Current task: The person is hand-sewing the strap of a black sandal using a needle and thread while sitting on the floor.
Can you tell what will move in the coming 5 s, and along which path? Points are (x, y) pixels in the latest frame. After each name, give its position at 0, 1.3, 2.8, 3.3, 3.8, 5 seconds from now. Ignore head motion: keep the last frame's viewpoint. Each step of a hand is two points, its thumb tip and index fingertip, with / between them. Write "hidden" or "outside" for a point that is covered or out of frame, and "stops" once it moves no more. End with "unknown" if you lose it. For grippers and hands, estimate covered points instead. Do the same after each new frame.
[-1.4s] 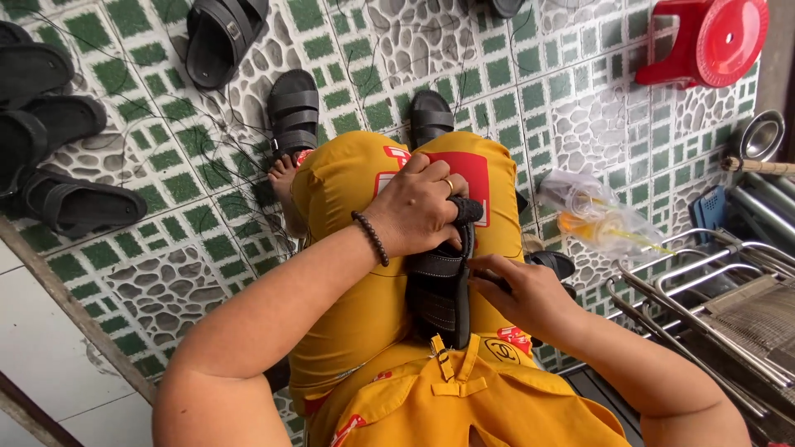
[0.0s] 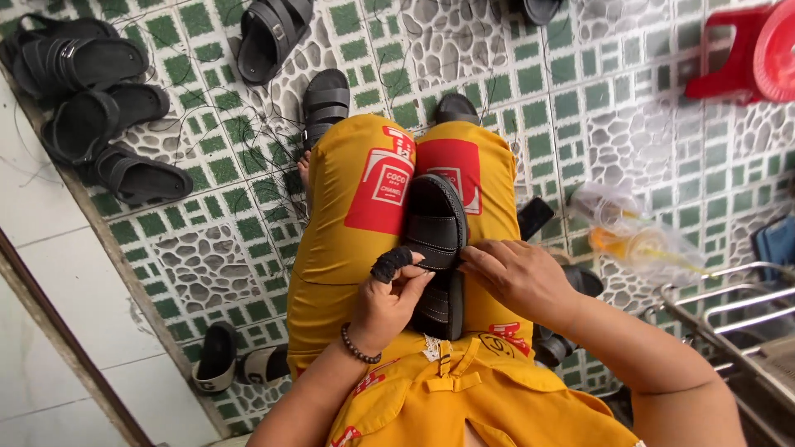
black sandal with white-stitched straps: (436, 252) (420, 248) (396, 237) (408, 246) (400, 251) (400, 251)
sewing needle with dark handle: (462, 263) (495, 292) (504, 317) (469, 260) hidden hidden
left hand: (432, 276)/(421, 260) (423, 264)/(425, 259) (397, 259)/(396, 242) (358, 252)/(361, 248) (331, 255)/(324, 226) (326, 241)/(307, 212)
right hand: (467, 267)/(463, 250) (503, 300)/(492, 289) (485, 317)/(497, 289) (466, 271)/(473, 247) (745, 283)/(764, 280) (562, 251)/(536, 244)

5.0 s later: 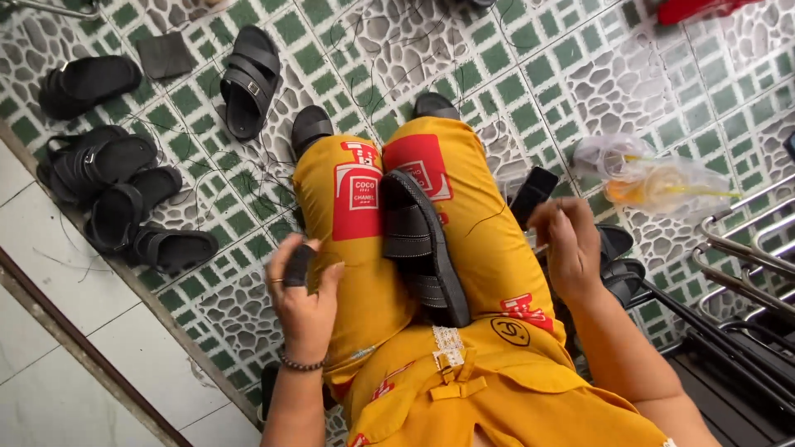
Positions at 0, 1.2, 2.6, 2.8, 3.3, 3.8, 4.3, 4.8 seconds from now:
black sandal with white-stitched straps: (422, 248) (441, 243) (432, 268) (427, 269) (427, 256) stops
sewing needle with dark handle: hidden hidden hidden (443, 264) (449, 254) (444, 251) (444, 257) (538, 276)
thin black thread: hidden hidden hidden hidden (471, 238) (467, 229) (475, 234) (485, 227)
left hand: (343, 261)/(319, 241) (453, 282)/(416, 239) (373, 265)/(368, 244) (380, 276)/(370, 268) (410, 252)/(408, 248) (424, 262)/(420, 247) (423, 269)/(421, 260) (364, 251)/(348, 248)
right hand: (559, 211)/(534, 211) (452, 252)/(462, 231) (458, 283)/(452, 261) (451, 284)/(445, 264) (460, 274)/(450, 255) (460, 264)/(446, 252) (459, 268)/(448, 258) (525, 285)/(521, 275)

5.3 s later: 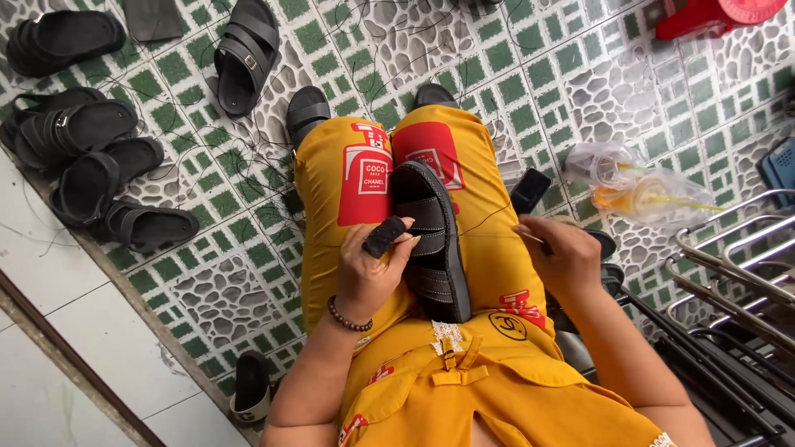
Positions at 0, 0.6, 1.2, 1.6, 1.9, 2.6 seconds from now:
black sandal with white-stitched straps: (429, 241) (429, 241) (429, 241) (429, 241) (430, 262) (433, 256)
sewing needle with dark handle: (534, 238) (699, 216) (477, 271) (547, 250) (466, 252) (504, 264)
thin black thread: (478, 231) (484, 231) (491, 231) (492, 233) (492, 235) (490, 243)
left hand: (420, 235)/(410, 227) (233, 215)/(216, 193) (439, 194)/(446, 186) (334, 196)/(341, 204) (441, 236)/(416, 214) (454, 231)/(441, 206)
right hand: (520, 229)/(522, 215) (700, 199)/(720, 187) (465, 259)/(467, 274) (569, 227)/(542, 233) (488, 264)/(464, 245) (509, 289)/(489, 255)

